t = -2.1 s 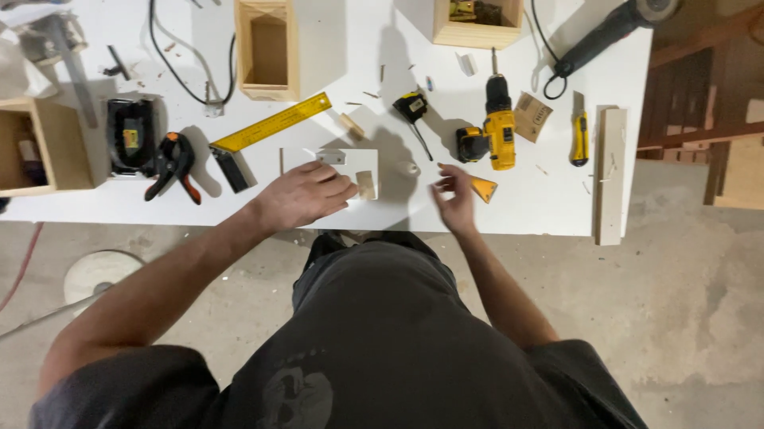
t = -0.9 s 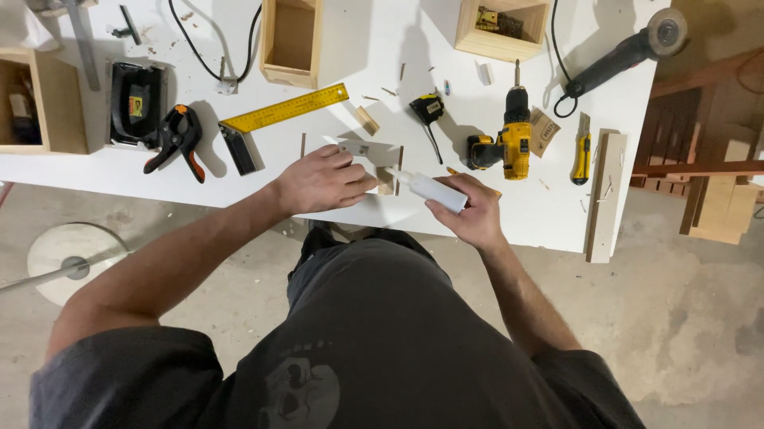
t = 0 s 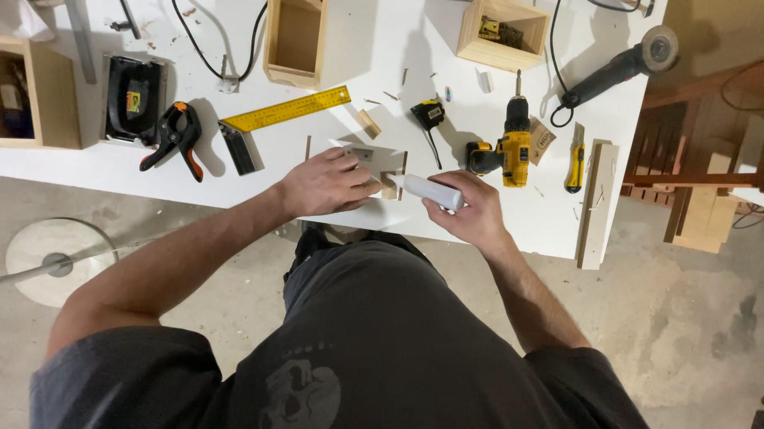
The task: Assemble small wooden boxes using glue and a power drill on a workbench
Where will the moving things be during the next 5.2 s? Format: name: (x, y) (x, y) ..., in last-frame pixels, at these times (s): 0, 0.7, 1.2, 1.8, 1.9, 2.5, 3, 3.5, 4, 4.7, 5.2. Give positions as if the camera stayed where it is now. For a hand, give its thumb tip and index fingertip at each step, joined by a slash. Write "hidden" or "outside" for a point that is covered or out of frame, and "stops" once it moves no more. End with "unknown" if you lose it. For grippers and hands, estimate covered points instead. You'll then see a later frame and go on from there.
white glue bottle: (430, 191) (431, 190) (430, 189) (430, 189) (430, 189) (438, 194) (440, 201) (433, 206) (431, 206) (430, 200) (431, 198)
right hand: (429, 196)/(431, 180) (431, 196)/(433, 180) (430, 196)/(432, 179) (430, 195)/(432, 179) (429, 195)/(431, 179) (437, 198)/(440, 182) (440, 207)/(441, 189) (434, 213)/(433, 198) (433, 210)/(431, 194) stops

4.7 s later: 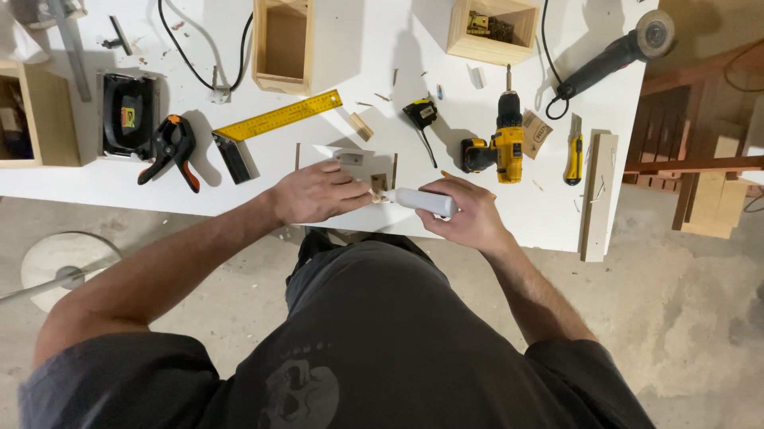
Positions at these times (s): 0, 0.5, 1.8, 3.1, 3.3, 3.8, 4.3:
white glue bottle: (421, 200) (422, 199) (428, 187) (423, 176) (428, 177) (424, 171) (424, 171)
small printed label with brown back: (378, 187) (378, 187) (379, 186) (386, 191) (387, 190) (391, 193) (398, 195)
left hand: (361, 204)/(368, 194) (363, 203)/(361, 193) (363, 200)/(359, 193) (380, 208)/(377, 206) (379, 205)/(376, 206) (385, 200)/(385, 188) (397, 203)/(401, 193)
right hand: (424, 206)/(422, 189) (422, 206)/(421, 190) (427, 193)/(427, 176) (415, 179)/(429, 172) (416, 188)/(434, 174) (392, 213)/(408, 192) (402, 212)/(416, 194)

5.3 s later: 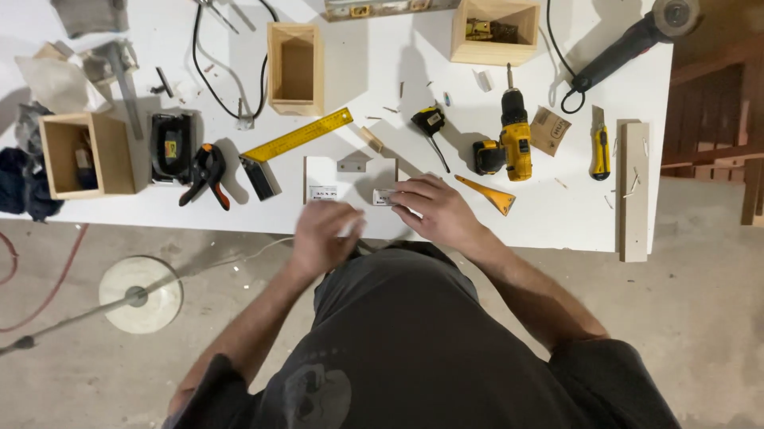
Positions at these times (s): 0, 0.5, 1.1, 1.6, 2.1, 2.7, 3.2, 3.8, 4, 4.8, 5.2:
left hand: (360, 226)/(366, 216) (384, 228)/(384, 215) (385, 228)/(385, 214) (387, 227)/(386, 211) (386, 228)/(384, 211) (384, 227)/(384, 210) (385, 226)/(384, 210) (380, 214)/(382, 209) (371, 210)/(373, 206) (317, 180)/(317, 160) (318, 183)/(314, 162)
right hand: (392, 202)/(390, 200) (384, 200)/(384, 199) (383, 200)/(382, 198) (384, 200)/(382, 197) (397, 196)/(392, 191) (396, 196)/(390, 185) (395, 197)/(390, 196) (386, 199)/(390, 206) (388, 203)/(391, 208) (373, 207)/(377, 206) (368, 206)/(366, 198)

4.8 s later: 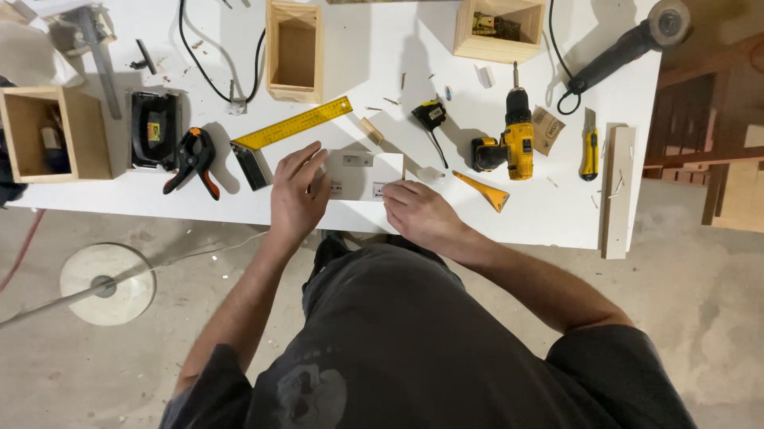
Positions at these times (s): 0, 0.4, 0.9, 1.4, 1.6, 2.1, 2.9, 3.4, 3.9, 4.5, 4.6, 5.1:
white glue bottle: (433, 174) (433, 174) (433, 174) (433, 174) (433, 174) (433, 174) (433, 174) (434, 179) (443, 193) (441, 210) stops
white board with metal bracket: (356, 176) (353, 176) (354, 174) (355, 175) (354, 175) (357, 176) (360, 176) (357, 189) (372, 204) stops
left hand: (322, 173)/(324, 153) (322, 177)/(321, 155) (325, 181)/(324, 157) (320, 180)/(320, 158) (321, 179)/(320, 156) (369, 200)/(384, 193) (374, 193)/(391, 187) (374, 171)/(354, 171) (393, 190)/(383, 183) (392, 185)/(386, 180) (392, 188)/(386, 179) (391, 193)/(385, 179)
right hand: (382, 204)/(385, 203) (377, 203)/(375, 195) (378, 211)/(369, 194) (395, 201)/(383, 194) (412, 196)/(400, 187) (410, 199)/(401, 197) (421, 201)/(410, 197) (426, 186)/(439, 173) (440, 206)/(449, 190) (444, 223)/(455, 204) stops

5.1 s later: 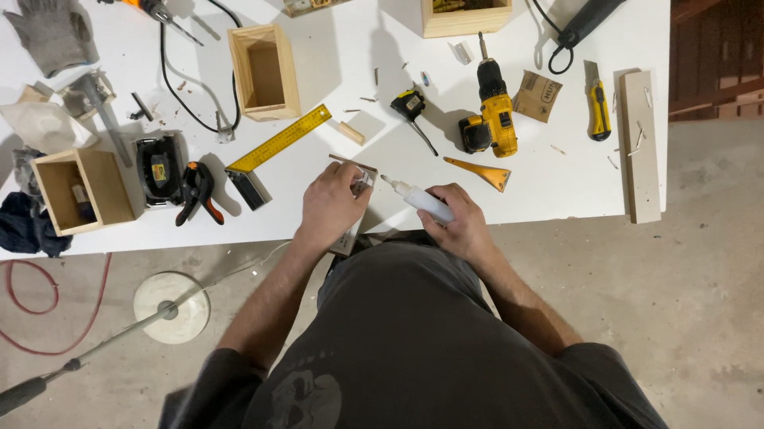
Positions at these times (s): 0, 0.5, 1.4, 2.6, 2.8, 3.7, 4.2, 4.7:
white glue bottle: (423, 201) (419, 200) (413, 198) (407, 206) (406, 207) (409, 202) (416, 195) (426, 184)
left hand: (366, 190)/(357, 178) (364, 189)/(356, 178) (366, 185)/(367, 172) (353, 181)/(358, 173) (352, 181)/(358, 173) (352, 186)/(356, 172) (354, 188)/(359, 173) (360, 192)/(366, 183)
right hand: (422, 212)/(429, 191) (421, 213)/(427, 192) (414, 207)/(418, 189) (406, 214)/(409, 196) (404, 217)/(406, 200) (408, 210)/(412, 191) (414, 205)/(418, 188) (420, 190)/(427, 178)

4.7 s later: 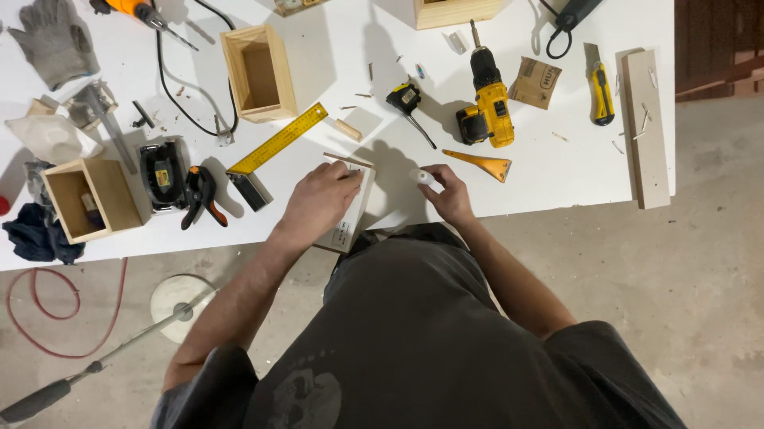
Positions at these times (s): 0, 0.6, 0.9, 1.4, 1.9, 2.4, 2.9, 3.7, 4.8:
small wooden block: (347, 130) (352, 135) (326, 95) (366, 172) (371, 169) (374, 165) (360, 174) (364, 176) (326, 213)
left hand: (357, 189)/(362, 180) (340, 141)/(351, 135) (324, 109)/(323, 91) (360, 183)/(360, 168) (363, 179)/(353, 171) (366, 179)/(363, 177) (353, 178)/(346, 164) (356, 177)/(353, 173) (323, 194)/(325, 188)
right hand: (419, 184)/(426, 171) (440, 192)/(444, 166) (463, 205)/(463, 189) (462, 194)/(459, 185) (461, 193)/(458, 185) (460, 193)/(458, 185) (461, 192)/(459, 184) (462, 190)/(459, 183) (409, 181)/(418, 164)

